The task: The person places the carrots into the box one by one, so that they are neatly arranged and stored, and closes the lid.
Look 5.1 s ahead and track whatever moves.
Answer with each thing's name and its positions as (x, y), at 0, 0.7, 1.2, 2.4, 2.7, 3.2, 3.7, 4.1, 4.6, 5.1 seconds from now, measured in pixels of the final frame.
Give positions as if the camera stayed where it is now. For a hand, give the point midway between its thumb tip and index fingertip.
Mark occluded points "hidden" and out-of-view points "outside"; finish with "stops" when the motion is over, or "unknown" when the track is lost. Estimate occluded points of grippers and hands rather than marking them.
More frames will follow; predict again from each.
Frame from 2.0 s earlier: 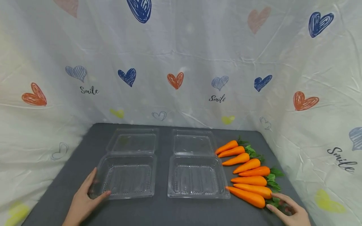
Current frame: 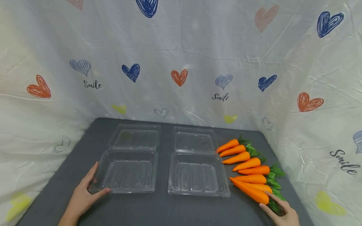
orange toy carrot with green leaves: (253, 193) (232, 171) (205, 155) (158, 141) (147, 139) (133, 150) (131, 158) (131, 161) stops
right hand: (262, 197) (240, 175) (212, 161) (166, 146) (155, 142) (140, 150) (137, 157) (139, 162) (142, 166) (180, 171)

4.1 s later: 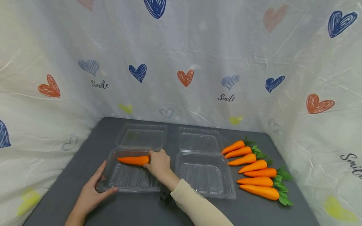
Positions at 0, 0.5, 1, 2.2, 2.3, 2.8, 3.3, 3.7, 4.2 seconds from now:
right hand: (145, 162) (148, 165) (185, 171) (286, 195) (285, 196) (279, 198) (272, 196) (268, 193) (270, 193)

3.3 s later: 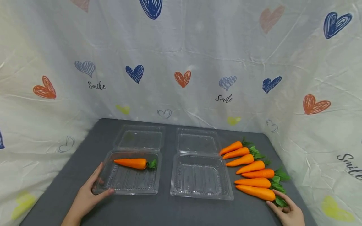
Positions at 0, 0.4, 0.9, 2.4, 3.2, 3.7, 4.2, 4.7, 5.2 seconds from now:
orange toy carrot with green leaves: (260, 193) (257, 191) (258, 190) (230, 155) (204, 148) (181, 146) (150, 153) (133, 163) (132, 169)
right hand: (270, 197) (265, 194) (267, 193) (236, 160) (210, 153) (188, 150) (158, 155) (140, 164) (139, 169)

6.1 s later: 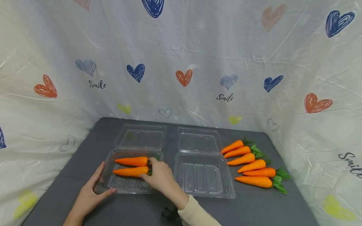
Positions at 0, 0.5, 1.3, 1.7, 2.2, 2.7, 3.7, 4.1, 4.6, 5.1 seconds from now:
orange toy carrot with green leaves: (258, 181) (258, 181) (258, 181) (258, 181) (258, 181) (258, 181) (260, 185) (259, 184) (258, 182) (246, 172)
right hand: (142, 167) (161, 166) (216, 165) (244, 168) (267, 173) (265, 178) (262, 183) (262, 182) (262, 179) (253, 166)

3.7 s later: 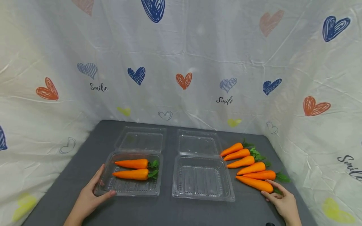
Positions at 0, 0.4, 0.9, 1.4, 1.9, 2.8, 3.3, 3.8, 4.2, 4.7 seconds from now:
orange toy carrot with green leaves: (259, 184) (258, 183) (258, 180) (248, 167) (229, 158) (182, 165) (157, 169) (147, 168) (133, 176) (129, 185)
right hand: (262, 186) (262, 185) (262, 182) (253, 168) (235, 161) (187, 167) (163, 171) (151, 170) (138, 175) (131, 185)

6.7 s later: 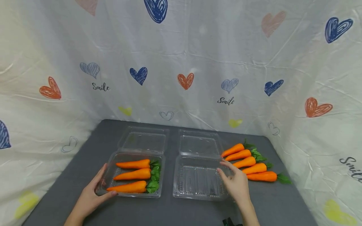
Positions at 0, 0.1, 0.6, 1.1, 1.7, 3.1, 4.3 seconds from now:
dark orange toy carrot with green leaves: (264, 177) (264, 177) (264, 177) (264, 177) (264, 177) (266, 176) (187, 160)
right hand: (217, 166) (224, 166) (249, 173) (263, 176) (268, 171) (267, 177) (191, 164)

